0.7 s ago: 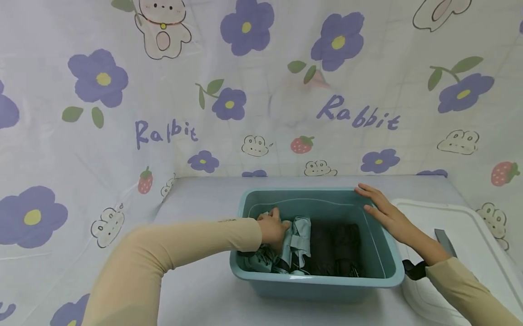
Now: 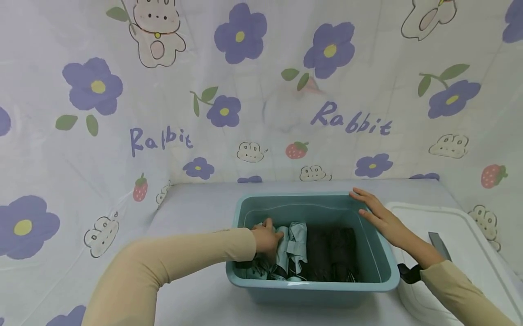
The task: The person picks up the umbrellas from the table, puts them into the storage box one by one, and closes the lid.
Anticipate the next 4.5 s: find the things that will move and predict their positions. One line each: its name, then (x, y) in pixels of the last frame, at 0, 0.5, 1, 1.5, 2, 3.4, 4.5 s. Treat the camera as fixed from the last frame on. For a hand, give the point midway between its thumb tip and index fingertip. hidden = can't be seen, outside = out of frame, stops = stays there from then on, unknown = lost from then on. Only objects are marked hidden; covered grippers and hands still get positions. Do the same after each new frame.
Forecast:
white box lid with gray handle: (445, 258) (445, 258) (445, 258) (445, 258) (445, 258) (445, 258) (440, 246)
left hand: (279, 239) (281, 242) (277, 223) (267, 217) (253, 212) (248, 209) (247, 208)

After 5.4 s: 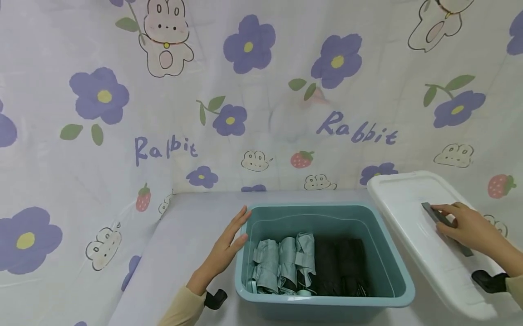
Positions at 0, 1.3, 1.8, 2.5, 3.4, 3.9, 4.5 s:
white box lid with gray handle: (445, 235) (404, 222) (383, 225) (356, 230) (323, 240) (319, 245) (319, 245)
right hand: (423, 212) (383, 205) (361, 213) (336, 220) (309, 231) (305, 237) (365, 212)

